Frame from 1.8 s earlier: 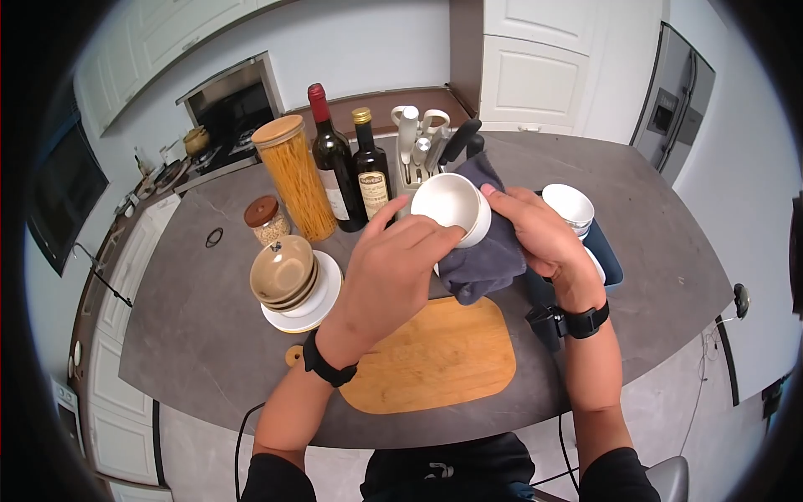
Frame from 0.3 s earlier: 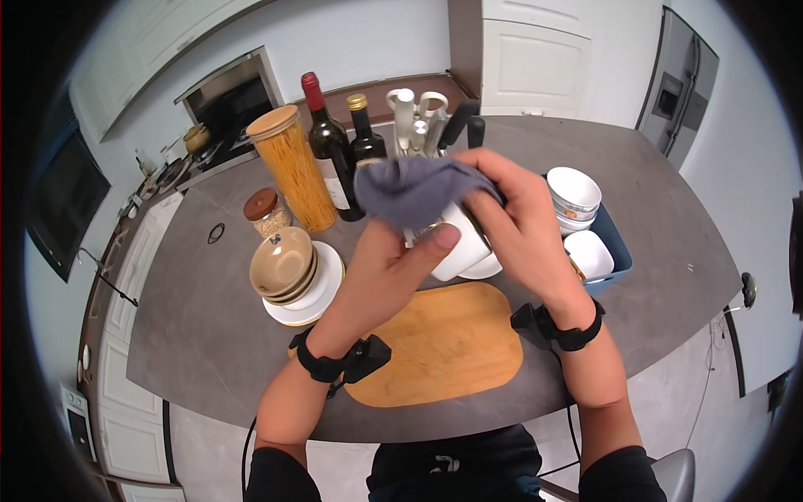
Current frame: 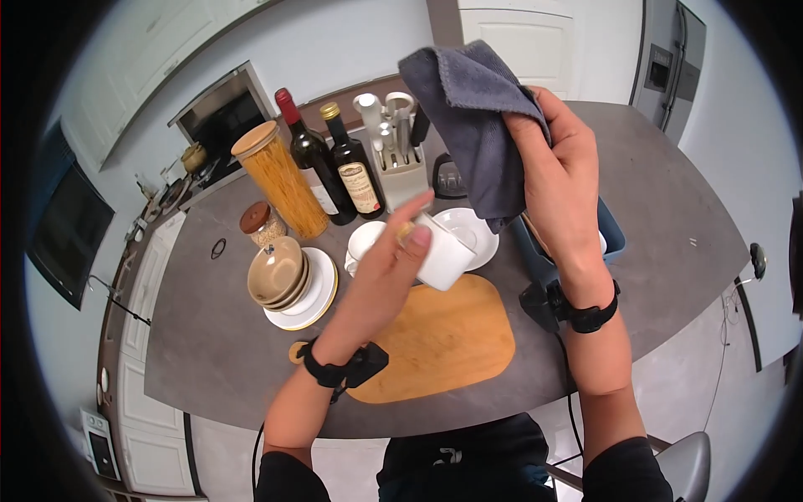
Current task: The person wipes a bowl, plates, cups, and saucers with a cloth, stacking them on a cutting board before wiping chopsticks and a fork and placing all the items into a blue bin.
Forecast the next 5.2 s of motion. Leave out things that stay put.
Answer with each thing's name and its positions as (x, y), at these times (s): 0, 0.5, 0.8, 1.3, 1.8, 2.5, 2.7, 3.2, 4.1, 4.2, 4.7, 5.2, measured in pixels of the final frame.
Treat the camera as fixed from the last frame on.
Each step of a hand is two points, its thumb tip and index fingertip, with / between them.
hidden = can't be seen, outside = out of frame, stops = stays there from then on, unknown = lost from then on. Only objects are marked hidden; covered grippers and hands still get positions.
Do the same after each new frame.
white cup with gold handle: (440, 255) (471, 309) (470, 310) stops
dark gray cloth: (474, 123) (533, 98) (543, 101) (548, 108) (528, 108) (372, 237) (398, 206) (409, 200) (527, 107) (463, 125) (405, 137) (412, 322)
white saucer: (465, 238) (465, 238) (465, 238) (454, 241) (445, 205) (417, 215) (436, 249) (385, 212) (411, 231) (402, 225) (395, 221) (390, 224)
left hand: (433, 233)/(430, 199) (477, 323)/(468, 297) (476, 325)/(464, 294) (433, 227)/(427, 218) (411, 210)/(415, 200) (309, 197)/(380, 195) (348, 197)/(412, 190) (323, 204)/(356, 180) (356, 204)/(380, 193) (345, 196)/(376, 185) (334, 198)/(356, 173) (332, 192)/(346, 168)
right hand: (512, 104)/(493, 101) (579, 87)/(552, 82) (585, 82)/(557, 77) (595, 77)/(553, 76) (534, 102)/(519, 92) (398, 262)/(358, 229) (424, 224)/(378, 192) (453, 231)/(441, 186) (529, 108)/(514, 94) (475, 137)/(459, 119) (452, 136)/(391, 163) (421, 190)/(371, 215)

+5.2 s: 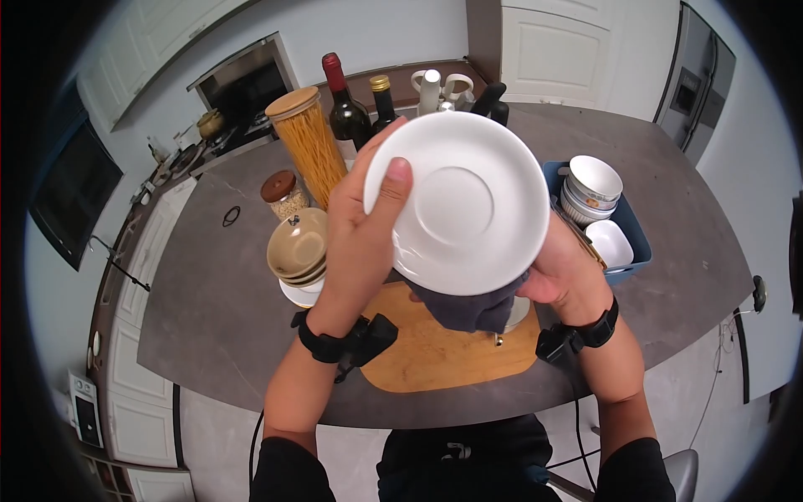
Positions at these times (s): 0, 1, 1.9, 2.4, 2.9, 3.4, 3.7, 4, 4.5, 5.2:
white cup with gold handle: (514, 315) (514, 315) (514, 315) (504, 254) (494, 236) (485, 221) stops
dark gray cloth: (470, 307) (750, 194) (753, 216) (753, 221) (762, 215) (742, 195) (556, 158) (472, 290) (476, 334) (476, 334)
white saucer: (455, 203) (494, 226) (489, 232) stops
bunch of wooden chopsticks: (585, 241) (585, 241) (585, 241) (585, 241) (585, 241) (585, 241) (585, 241) (585, 241) (585, 241) (578, 222)
left hand: (404, 160)/(411, 140) (479, 211)/(476, 203) (487, 235)/(478, 203) (509, 281)/(508, 229) (519, 243)/(517, 200) (502, 217)/(486, 170) (470, 184)/(445, 127) (435, 213)/(401, 159) (444, 240)/(409, 212) (436, 239)/(406, 203)
right hand: (496, 173)/(438, 191) (714, 117)/(680, 92) (703, 131)/(675, 100) (708, 136)/(680, 104) (707, 133)/(676, 99) (663, 122)/(632, 88) (525, 173)/(524, 151) (472, 280)/(473, 269) (553, 231)/(565, 221) (581, 234)/(594, 212)

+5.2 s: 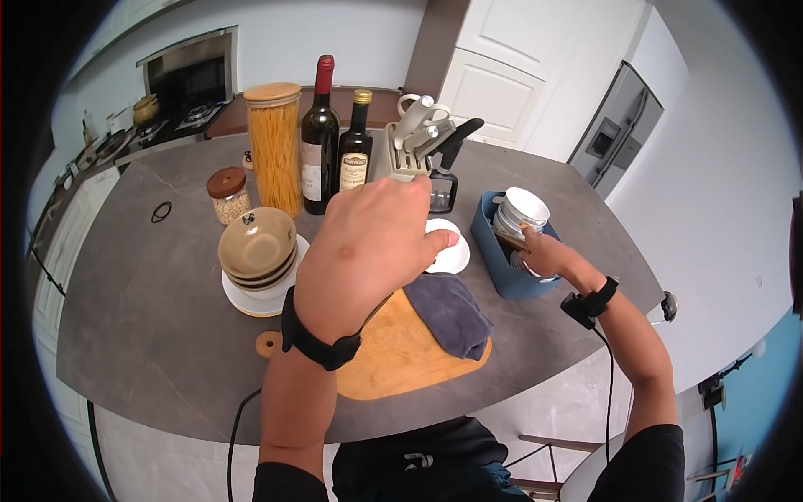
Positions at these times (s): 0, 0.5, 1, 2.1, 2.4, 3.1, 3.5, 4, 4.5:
dark gray cloth: (450, 314) (450, 314) (450, 314) (450, 314) (450, 314) (450, 314) (457, 336) (576, 236) (494, 221)
bunch of wooden chopsticks: (513, 242) (536, 256) (476, 243) (500, 244) (501, 248) (486, 227) (481, 222) (483, 240) (490, 268)
left hand: (445, 237)/(411, 205) (459, 252)/(428, 215) (482, 240)/(490, 247) (483, 276)/(483, 293) (496, 276)/(499, 290) (490, 270)/(492, 278) (484, 262)/(487, 270) (486, 280)/(491, 284) (494, 305)/(495, 318)
right hand: (518, 251)/(527, 234) (558, 269)/(562, 277) (492, 299)/(469, 312) (539, 184)/(507, 189) (541, 186)/(508, 187) (486, 244)/(475, 255) (449, 335)/(466, 306) (555, 259)/(563, 240) (504, 268)/(501, 217)

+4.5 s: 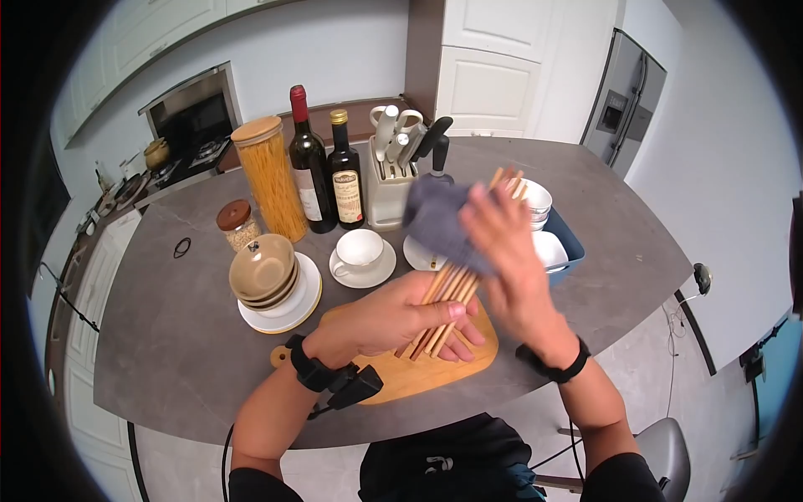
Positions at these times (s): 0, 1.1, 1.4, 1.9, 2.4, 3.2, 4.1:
dark gray cloth: (445, 222) (516, 241) (453, 261) (403, 315) (414, 385) (432, 362) (432, 362)
bunch of wooden chopsticks: (460, 269) (470, 263) (479, 269) (439, 292) (318, 243) (371, 256) (332, 244)
left hand: (467, 307)/(475, 319) (469, 311)/(477, 324) (478, 311)/(479, 335) (429, 230)/(444, 237) (272, 161)/(302, 178) (322, 184)/(348, 205) (294, 171)/(326, 189)
right hand: (483, 266)/(465, 215) (557, 206)/(509, 202) (471, 258)/(466, 255) (422, 307)/(408, 294) (416, 389)/(411, 369) (498, 218)/(498, 219) (508, 238)/(509, 245)

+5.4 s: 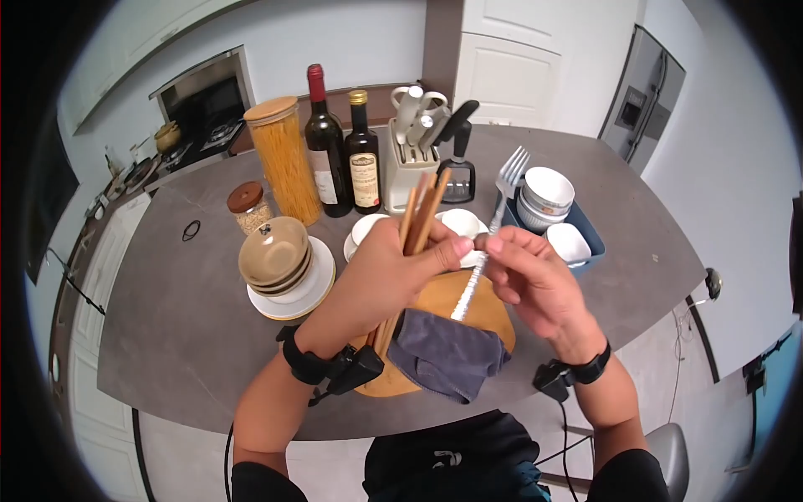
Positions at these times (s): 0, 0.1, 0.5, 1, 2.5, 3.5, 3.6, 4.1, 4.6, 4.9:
dark gray cloth: (448, 354) (448, 354) (432, 350) (511, 270) (445, 330) stops
bunch of wooden chopsticks: (405, 264) (435, 266) (390, 235) (413, 255) (435, 257) (343, 250) (347, 245) (355, 238) (388, 278) (493, 214)
silver fork: (492, 232) (480, 222) (444, 193) (467, 221) (473, 239) hidden hidden hidden hidden hidden
left hand: (467, 237)/(452, 256) (479, 248)/(468, 266) (440, 216)/(444, 220) (460, 244)/(461, 247) (463, 250)/(469, 265) (343, 164)/(384, 171) (325, 161)/(370, 166) (360, 178)/(397, 197) (333, 188)/(372, 209) (315, 165)/(372, 159)
right hand: (493, 241)/(484, 248) (483, 237)/(473, 240) (429, 383)/(438, 340) (530, 263)/(520, 258) (489, 251)/(470, 248) (509, 210)/(513, 208) (509, 238)/(469, 243) (411, 318)/(402, 308) (423, 344)/(427, 339) (530, 247)/(549, 244)

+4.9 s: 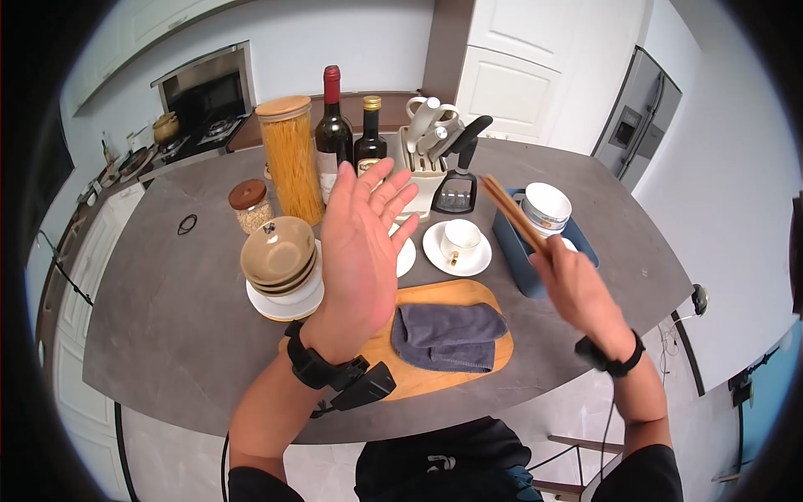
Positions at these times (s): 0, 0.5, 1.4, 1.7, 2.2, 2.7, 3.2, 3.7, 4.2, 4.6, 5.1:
dark gray cloth: (448, 336) (448, 336) (448, 336) (448, 336) (448, 336) (448, 336) (453, 346) (526, 277) (467, 233) (476, 235) (477, 303)
bunch of wooden chopsticks: (523, 226) (525, 238) (542, 253) stops
white bowl with gray floral pattern: (547, 203) (547, 203) (546, 200) (544, 202) (520, 213) (420, 238) (410, 209) (445, 234) (463, 274) (472, 276) (479, 239)
left hand: (344, 166)/(393, 166) (357, 162)/(393, 153) (371, 159)/(386, 148) (380, 164)/(393, 153) (435, 246)/(445, 216) (417, 251)/(415, 243) (413, 200)/(418, 196) (441, 235)/(450, 221) (459, 281)/(477, 257) (461, 285)/(474, 268) (478, 274)/(477, 245)
right hand: (535, 258)/(551, 256) (534, 249)/(539, 250) (541, 207)/(562, 176) (534, 215)/(554, 184) (521, 244)/(528, 176) (455, 328)/(458, 261) (454, 386)/(454, 334) (549, 267)/(530, 259) (470, 260)/(470, 215) (482, 240)/(471, 220) (504, 261)/(470, 255)

